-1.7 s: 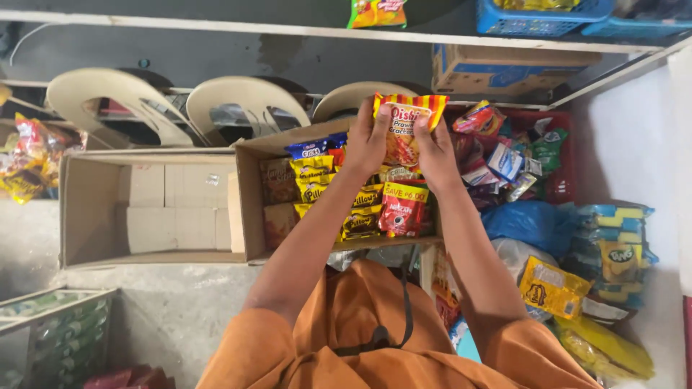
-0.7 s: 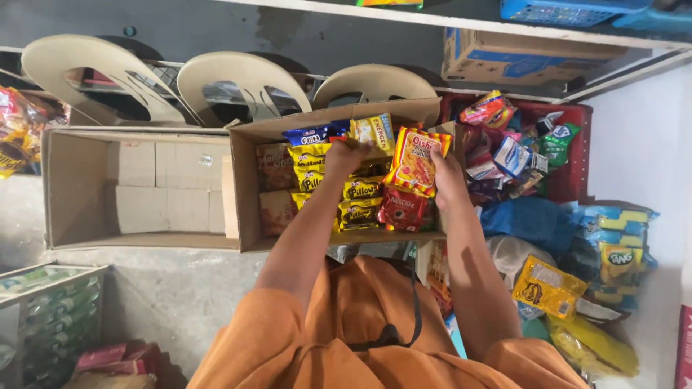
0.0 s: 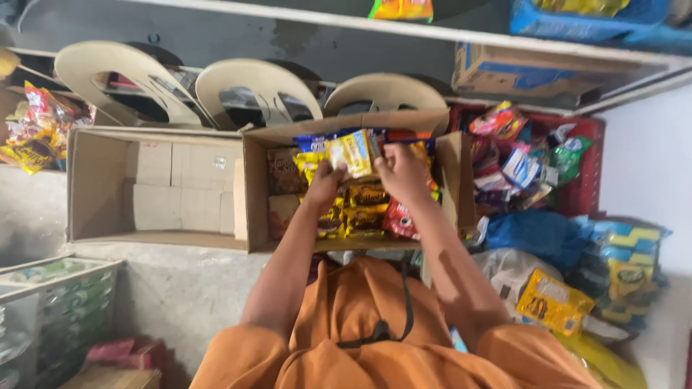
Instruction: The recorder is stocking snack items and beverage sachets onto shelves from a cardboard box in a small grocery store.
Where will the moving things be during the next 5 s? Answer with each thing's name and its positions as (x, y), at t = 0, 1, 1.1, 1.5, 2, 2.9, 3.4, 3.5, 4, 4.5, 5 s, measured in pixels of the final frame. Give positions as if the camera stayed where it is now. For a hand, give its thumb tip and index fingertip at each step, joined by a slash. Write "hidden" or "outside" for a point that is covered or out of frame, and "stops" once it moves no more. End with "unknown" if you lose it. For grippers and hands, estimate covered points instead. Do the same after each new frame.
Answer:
strip of yellow Energen sachets: (354, 155) hidden hidden hidden (391, 199) (373, 247) hidden hidden hidden (294, 255) (300, 244)
left hand: (344, 168)/(343, 165) (319, 164)/(320, 164) (317, 165)/(323, 158) (324, 175)/(323, 163) (369, 188)/(362, 146) (370, 184)/(373, 167) (317, 126)/(320, 111) (300, 118)/(303, 105) (312, 106)/(302, 97) (306, 101)/(318, 95) (349, 101)/(331, 101)
right hand: (376, 162)/(386, 151) (417, 158)/(400, 135) (434, 158)/(402, 143) (462, 168)/(419, 144) (448, 179)/(414, 158) (452, 160)/(427, 136) (429, 154)/(395, 145) (429, 148)/(393, 146) (416, 139)/(385, 137) (400, 133)/(410, 104) (403, 113)/(389, 100)

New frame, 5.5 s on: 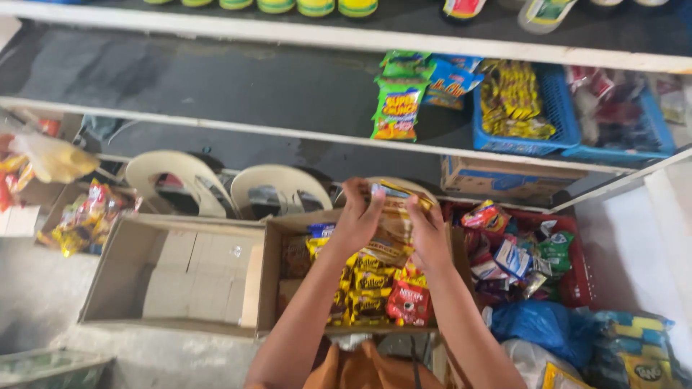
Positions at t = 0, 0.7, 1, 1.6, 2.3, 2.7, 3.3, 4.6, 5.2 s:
strip of yellow Energen sachets: (395, 220) (388, 229) (363, 224) (243, 245) (146, 281) (224, 248) (333, 222) (69, 110) (65, 96)
left hand: (380, 194)/(363, 182) (371, 218)/(377, 221) (344, 219)/(352, 209) (217, 250)/(230, 241) (115, 296)/(138, 282) (203, 251)/(218, 246) (311, 218)/(324, 218) (43, 111)/(30, 98) (38, 96)/(46, 103)
right hand: (411, 201)/(404, 195) (393, 225)/(397, 206) (372, 219)/(374, 204) (246, 235)/(244, 221) (139, 267)/(135, 257) (229, 235)/(227, 225) (341, 218)/(341, 211) (82, 107)/(86, 93) (55, 111)/(57, 89)

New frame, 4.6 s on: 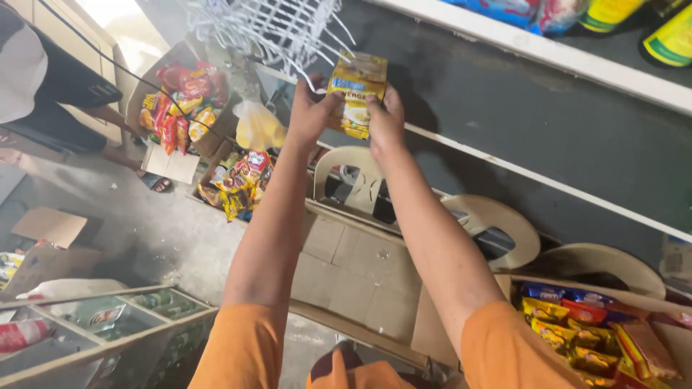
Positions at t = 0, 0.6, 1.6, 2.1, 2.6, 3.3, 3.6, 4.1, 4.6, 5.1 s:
Oishi prawn cracker packets with red and yellow stripes: (647, 352) (647, 352) (647, 352) (647, 352) (691, 344) outside (689, 346) (605, 335) (594, 337) (594, 337)
strip of yellow Energen sachets: (355, 95) (333, 74) hidden hidden hidden hidden hidden hidden hidden hidden
red Nescafe pouch with yellow top: outside outside outside outside outside outside outside (675, 388) outside outside
left hand: (337, 93)/(321, 74) (303, 67)/(303, 75) (580, 308)/(587, 294) outside/(642, 368) (656, 359)/(649, 350) (618, 380)/(619, 373) (672, 358)/(654, 341) (633, 351)/(607, 312) outside outside
right hand: (368, 94)/(372, 79) (327, 89)/(331, 65) (585, 302)/(577, 298) outside outside outside outside outside outside outside

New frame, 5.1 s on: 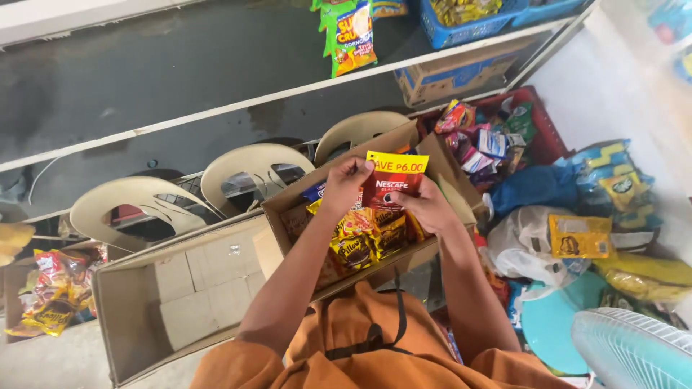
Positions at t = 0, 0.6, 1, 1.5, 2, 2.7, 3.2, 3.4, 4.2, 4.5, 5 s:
red Nescafe pouch with yellow top: (394, 180) (398, 154) (371, 165) (337, 212) (368, 203) (489, 92) outside outside outside outside outside
left hand: (370, 164)/(370, 172) (369, 160)/(366, 156) (345, 189)/(345, 181) (306, 230)/(309, 230) (335, 218)/(335, 221) (451, 106)/(449, 104) outside outside outside outside outside
right hand: (393, 196)/(389, 177) (403, 167)/(400, 144) (396, 168)/(387, 152) (363, 224)/(364, 219) (387, 212)/(386, 205) (504, 100)/(505, 93) outside outside outside outside outside

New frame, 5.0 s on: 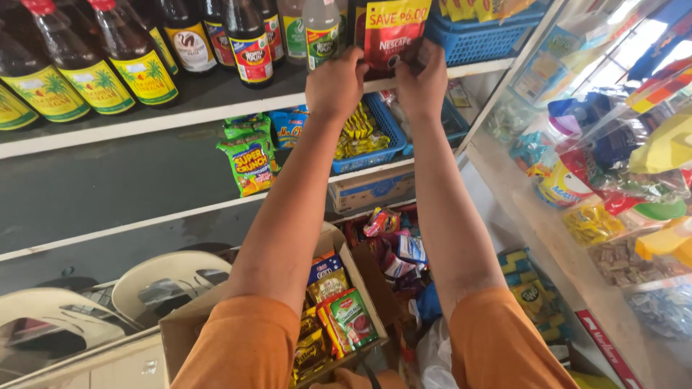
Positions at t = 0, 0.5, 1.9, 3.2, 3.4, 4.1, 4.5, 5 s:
Oishi prawn cracker packets with red and yellow stripes: (278, 339) (278, 339) (278, 339) (256, 313) (241, 325) (259, 362) stops
red Nescafe pouch with yellow top: (394, 37) (382, 73) stops
red Spicy Seafood Curls packet: (330, 327) (330, 327) (330, 327) (330, 327) (330, 327) (331, 338) (327, 327) (312, 309)
left hand: (364, 64)/(360, 56) (368, 66)/(350, 49) (326, 348)/(325, 319) (237, 315)/(237, 308) (219, 324)/(219, 314) (279, 315)/(280, 310) (285, 314)/(280, 301) (277, 295)/(273, 280)
right hand: (400, 61)/(418, 42) (397, 86)/(427, 57) (354, 346)/(350, 317) (337, 333)/(339, 315) (338, 333)/(338, 321) (342, 327)/(342, 325) (338, 306)/(340, 299) (330, 313)/(328, 287)

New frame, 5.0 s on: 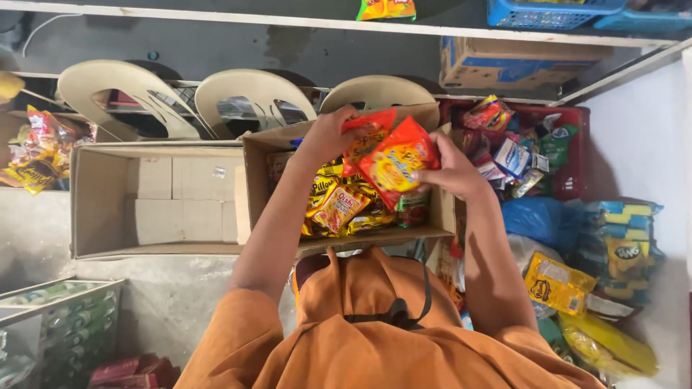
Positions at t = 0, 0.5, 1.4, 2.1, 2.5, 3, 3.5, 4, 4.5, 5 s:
red Spicy Seafood Curls packet: (399, 162) (387, 161) (428, 25) outside outside outside outside outside outside outside
red Spicy Seafood Curls packet: (367, 137) (380, 132) outside outside outside outside outside outside hidden hidden
left hand: (356, 134)/(355, 115) (345, 112)/(364, 125) (420, 50)/outside (449, 28)/outside (443, 26)/outside (436, 36)/outside (439, 32)/outside (444, 46)/outside (350, 144)/(346, 132) (337, 208)/(326, 181)
right hand: (413, 172)/(418, 143) (395, 144)/(412, 117) (438, 32)/outside outside outside outside outside outside (388, 105)/(391, 107) (370, 190)/(375, 176)

